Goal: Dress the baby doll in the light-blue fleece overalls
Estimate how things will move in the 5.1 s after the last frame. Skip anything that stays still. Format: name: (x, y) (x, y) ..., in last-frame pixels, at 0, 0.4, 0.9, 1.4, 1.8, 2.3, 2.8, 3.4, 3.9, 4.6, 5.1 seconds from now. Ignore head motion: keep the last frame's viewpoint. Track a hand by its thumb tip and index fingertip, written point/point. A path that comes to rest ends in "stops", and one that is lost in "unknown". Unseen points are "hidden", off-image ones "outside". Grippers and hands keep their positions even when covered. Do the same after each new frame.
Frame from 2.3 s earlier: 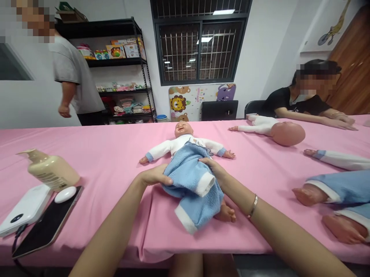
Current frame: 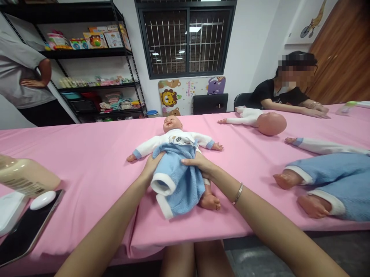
left hand: (167, 151)/(169, 150) (166, 150)/(168, 147) (170, 152)/(167, 147) (168, 150)/(168, 148) (165, 150)/(170, 148) (173, 157)/(169, 149) (166, 164)/(170, 159) (169, 162)/(171, 155) (168, 156)/(165, 152) (176, 166)/(180, 162) (175, 167)/(176, 166)
right hand: (181, 160)/(178, 145) (178, 157)/(179, 148) (180, 154)/(178, 158) (181, 154)/(179, 157) (185, 151)/(179, 150) (181, 159)/(180, 148) (186, 159)/(182, 151) (184, 150)/(180, 148) (181, 156)/(179, 149) (176, 172)/(173, 154) (176, 160)/(178, 154)

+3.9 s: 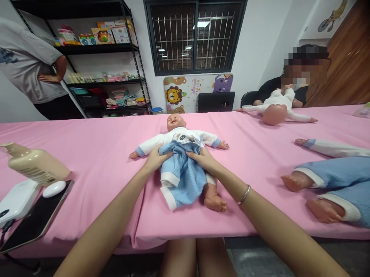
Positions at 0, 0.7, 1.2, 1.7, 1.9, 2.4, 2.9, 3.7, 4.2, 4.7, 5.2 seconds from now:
light-blue fleece overalls: (183, 171) (185, 176) (185, 175) (194, 160) (195, 162) (194, 175) (183, 169) (191, 177) (192, 180) (205, 187) (198, 184)
baby doll in white top with blue cuffs: (180, 140) (180, 141) (180, 140) (179, 141) (178, 143) (181, 142) (181, 142) (181, 142) (185, 146) stops
left hand: (173, 152)/(169, 148) (180, 162)/(184, 159) (179, 163)/(180, 162) (166, 161)/(167, 164) (167, 171)/(172, 167) (187, 176)/(185, 151) (172, 152)/(168, 150) (189, 173)/(177, 170) (187, 174)/(185, 175) (196, 179)/(195, 186) (204, 167)/(201, 164)
right hand: (186, 152)/(184, 146) (181, 168)/(178, 150) (181, 156)/(183, 150) (207, 130)/(197, 138) (218, 123)/(207, 132) (197, 142)/(185, 157) (198, 139)/(197, 155) (193, 146)/(198, 142) (201, 147)/(197, 144) (200, 137)/(196, 133) (197, 147)/(197, 133)

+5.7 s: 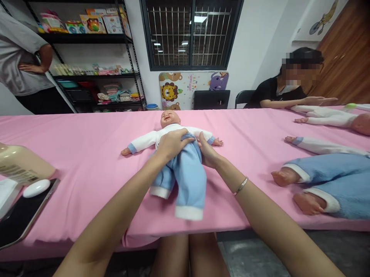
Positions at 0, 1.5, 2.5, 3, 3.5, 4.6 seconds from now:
light-blue fleece overalls: (185, 169) (183, 159) (180, 163) (184, 155) (182, 164) (186, 164)
baby doll in white top with blue cuffs: (178, 138) (175, 143) (175, 143) (179, 142) (179, 147) (182, 148)
left hand: (194, 138)/(188, 140) (165, 134)/(160, 132) (165, 146)/(161, 154) (162, 153)/(168, 140) (158, 153)/(160, 155) (166, 144)/(165, 145)
right hand: (197, 132)/(181, 139) (198, 145)/(196, 139) (195, 142)/(195, 143) (198, 137)/(195, 140) (197, 142)/(193, 144) (206, 133)/(201, 132)

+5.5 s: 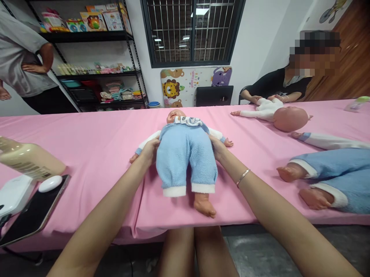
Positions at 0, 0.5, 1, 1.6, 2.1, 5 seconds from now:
light-blue fleece overalls: (186, 151) (188, 151) (193, 158) (191, 161) (191, 162) (191, 167)
baby doll in white top with blue cuffs: (184, 138) (184, 139) (187, 143) (186, 146) (186, 147) (186, 150)

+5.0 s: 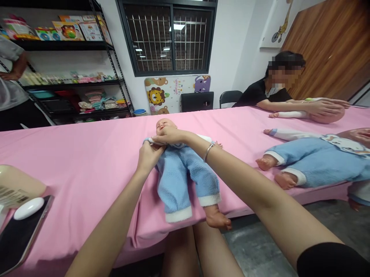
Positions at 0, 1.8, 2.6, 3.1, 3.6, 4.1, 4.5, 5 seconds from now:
light-blue fleece overalls: (185, 169) (186, 167) (185, 166) (185, 160) (185, 165) (185, 166) (191, 170) (191, 167)
left hand: (166, 147)/(158, 145) (119, 153)/(114, 153) (151, 164)/(157, 161) (163, 160)/(166, 146) (156, 151)/(155, 153) (174, 135)/(173, 136) (195, 143)/(197, 143) (188, 135)/(189, 123)
right hand: (150, 140)/(161, 146) (171, 124)/(179, 129) (195, 141)/(190, 145) unknown

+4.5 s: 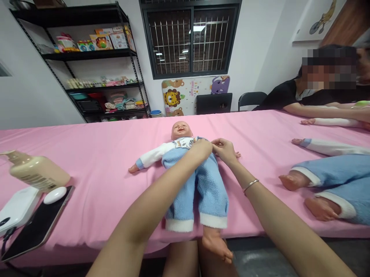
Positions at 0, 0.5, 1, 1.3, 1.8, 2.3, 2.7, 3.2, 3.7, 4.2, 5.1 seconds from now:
light-blue fleece overalls: (199, 177) (199, 174) (198, 173) (198, 175) (197, 176) (198, 178) (198, 178) (193, 182) (193, 178) (188, 176) (186, 175)
left hand: (206, 148)/(208, 149) (199, 140)/(201, 128) (199, 140)/(200, 128) (200, 141)/(201, 129) (204, 142)/(207, 131) (201, 143)/(199, 143) (202, 145)/(200, 143) (199, 152)/(199, 144) (185, 142)/(182, 137) (167, 142)/(164, 152) (173, 150)/(172, 153)
right hand: (210, 145)/(211, 144) (220, 152)/(223, 143) (224, 137)/(241, 125) (217, 141)/(223, 126) (209, 145)/(205, 141) (205, 145)/(205, 141) (206, 142)/(204, 143) (201, 134)/(200, 136) (223, 130)/(211, 139) (213, 147)/(212, 143) (188, 155)/(189, 152)

